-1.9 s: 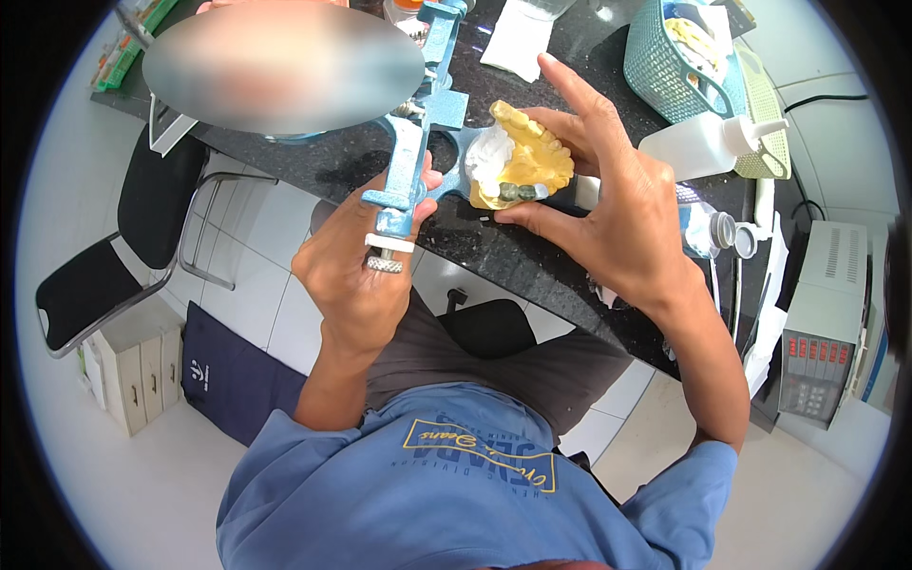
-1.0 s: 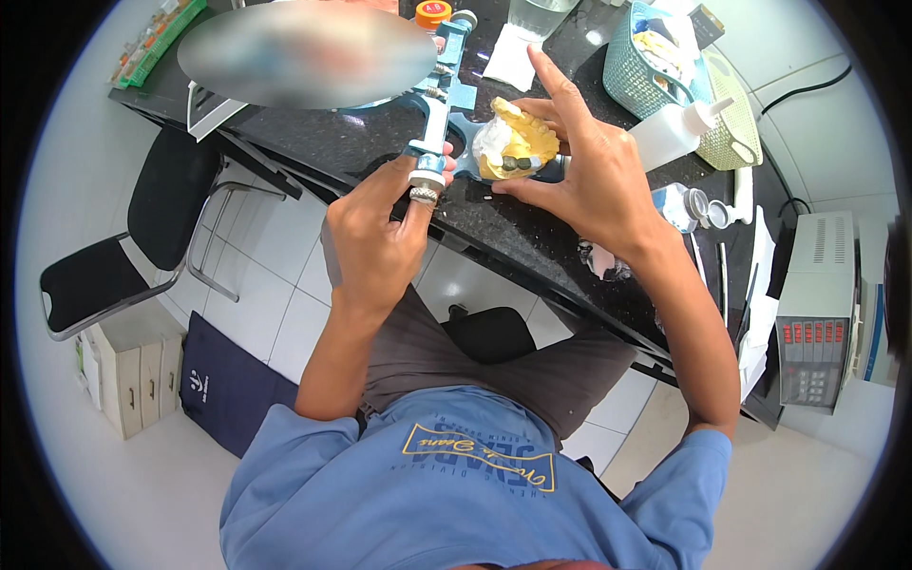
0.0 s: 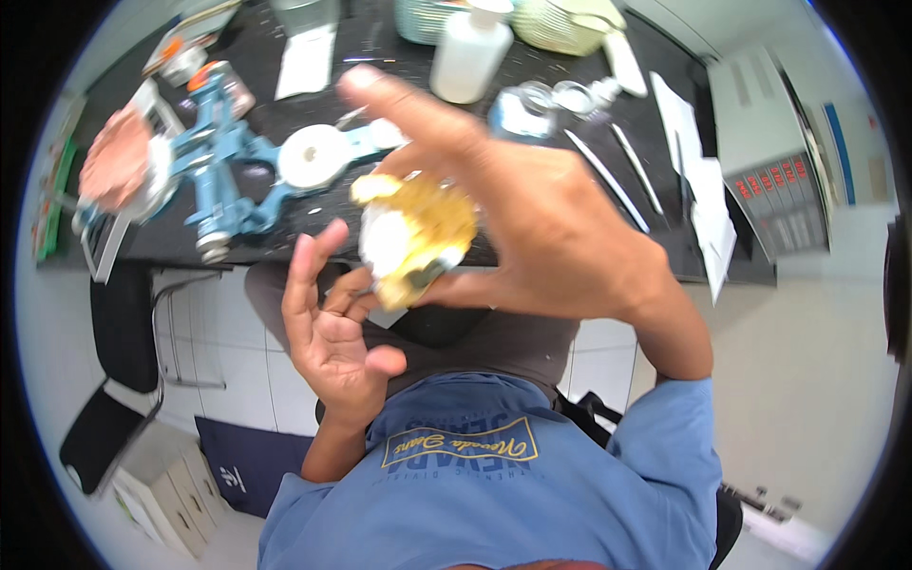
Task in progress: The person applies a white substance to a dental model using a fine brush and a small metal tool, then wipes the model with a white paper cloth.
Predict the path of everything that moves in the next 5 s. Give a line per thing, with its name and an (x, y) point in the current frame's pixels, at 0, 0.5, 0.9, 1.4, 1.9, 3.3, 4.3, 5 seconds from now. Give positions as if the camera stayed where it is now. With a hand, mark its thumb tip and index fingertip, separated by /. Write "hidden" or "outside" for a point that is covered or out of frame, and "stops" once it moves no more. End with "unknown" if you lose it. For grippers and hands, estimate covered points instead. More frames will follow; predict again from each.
yellow dental model: (415, 235) (476, 265) (493, 240) (455, 250) hidden (515, 244) (486, 241) (486, 237)
dark-handled fine brush: (680, 162) (680, 162) (678, 180) (778, 56) outside (656, 261) (618, 253) (620, 246)
left hand: (407, 373)/(303, 237) (511, 326)/(417, 201) (525, 285)/(438, 193) (490, 296)/(394, 209) unknown
right hand: (421, 275)/(370, 87) (625, 211)/(647, 154) (679, 192)/(686, 184) (755, 38)/(744, 29) outside (621, 253)/(626, 237) (580, 248)/(587, 234) (583, 248)/(592, 232)

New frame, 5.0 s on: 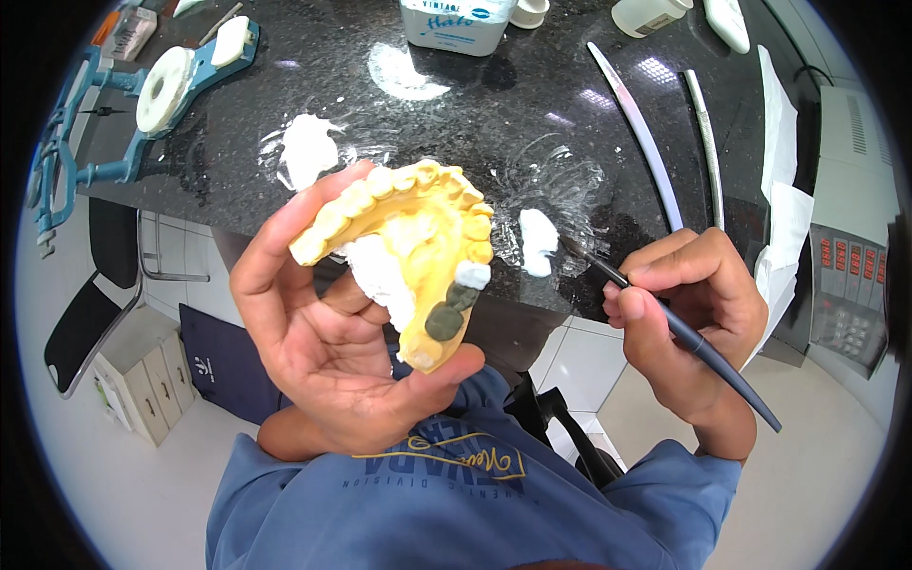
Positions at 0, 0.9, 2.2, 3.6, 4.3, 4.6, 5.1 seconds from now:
yellow dental model: (410, 254) (386, 239) (421, 239) (419, 232) (417, 229) (417, 227) (432, 229)
dark-handled fine brush: (674, 325) (564, 372) (585, 365) (660, 335) (660, 329) (660, 345) (593, 355)
left hand: (492, 361)/(276, 180) (462, 395)/(275, 149) (497, 391)/(300, 146) (485, 352)/(293, 166) unknown
right hand: (614, 298)/(640, 279) (516, 360)/(566, 359) (537, 354)/(589, 350) (601, 287)/(624, 277) (598, 290)/(626, 278) (609, 321)/(655, 305) (536, 339)/(584, 328)

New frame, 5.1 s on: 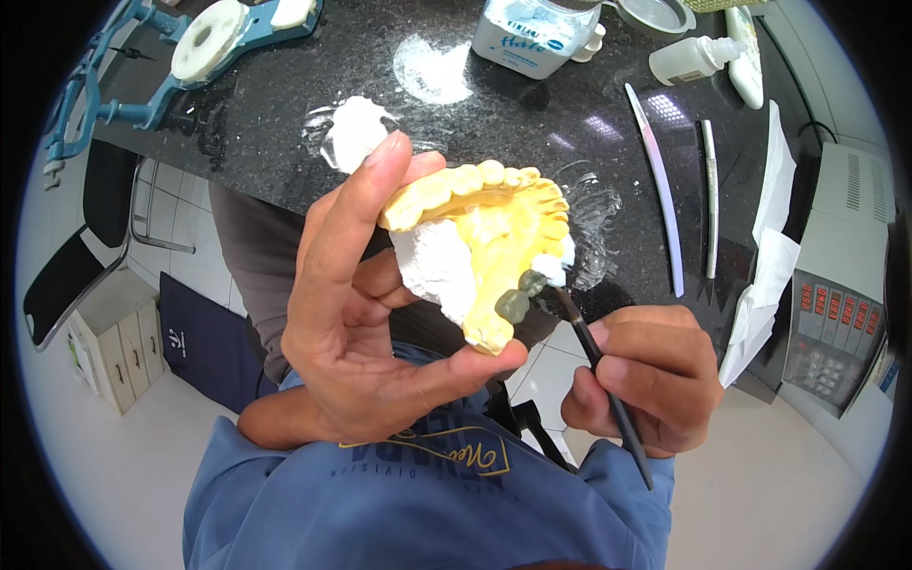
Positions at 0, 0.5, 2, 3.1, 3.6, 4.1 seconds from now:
yellow dental model: (484, 247) hidden (496, 248) (502, 247) (480, 241) (462, 267)
dark-handled fine brush: (608, 380) (607, 377) (615, 371) (622, 368) (712, 371) (745, 233)
right hand: (553, 360)/(607, 356) (553, 359)/(603, 352) (561, 354)/(612, 350) (566, 355)/(616, 347) (653, 358)/(712, 327) (730, 288)/(760, 232)

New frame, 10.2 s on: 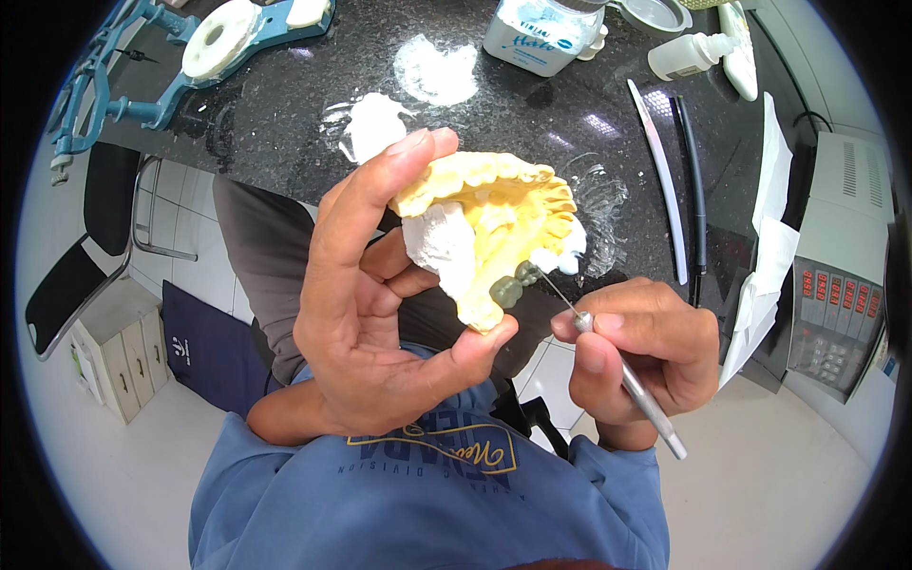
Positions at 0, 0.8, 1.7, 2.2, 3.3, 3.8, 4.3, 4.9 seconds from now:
yellow dental model: hidden (510, 290) (439, 277) (231, 244) (186, 194) (203, 192) stops
dark-handled fine brush: (697, 192) (697, 192) hidden hidden hidden (228, 290) (216, 282) (218, 286)
small metal needle tool: (624, 370) (734, 196) stops
right hand: (552, 337)/(609, 314) (730, 252)/(751, 205) unknown

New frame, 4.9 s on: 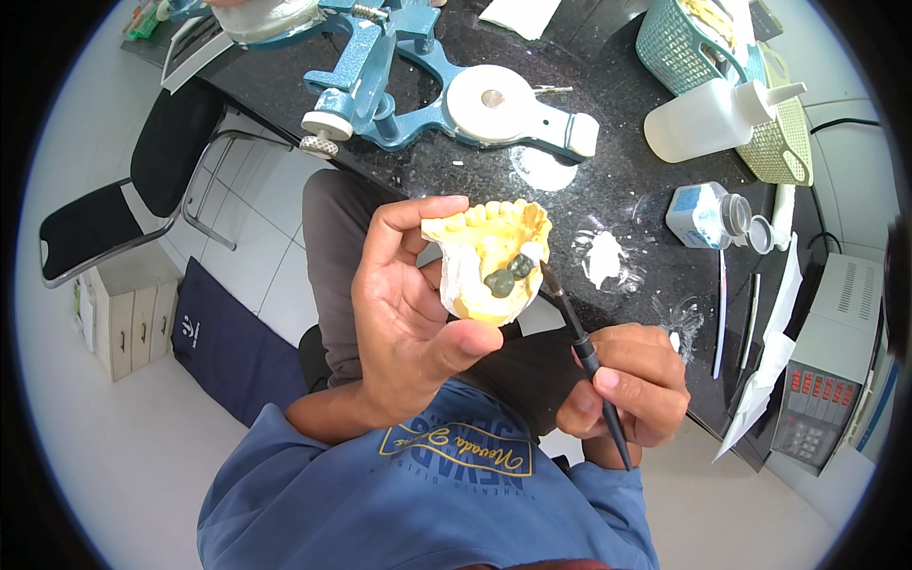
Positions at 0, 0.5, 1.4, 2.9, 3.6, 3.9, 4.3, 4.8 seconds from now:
yellow dental model: (490, 259) (481, 256) (544, 299) (593, 354) (592, 348) (591, 351) (590, 350) (582, 348)
dark-handled fine brush: (589, 362) (658, 387) (652, 444) (635, 448) (647, 445) (643, 446) (653, 447) (638, 457)
left hand: (490, 347)/(448, 197) (452, 341)/(448, 188) (442, 325)/(532, 212) (577, 474)/(548, 243) (571, 459)/(550, 241) (568, 460)/(549, 242) (566, 455)/(553, 243) (536, 433)/(566, 243)
right hand: (561, 376)/(606, 372) (607, 413)/(647, 405) (644, 433)/(663, 415) (600, 423)/(648, 424) (613, 414)/(662, 421) (609, 417)/(656, 424) (616, 423)/(662, 421) (604, 432)/(649, 430)

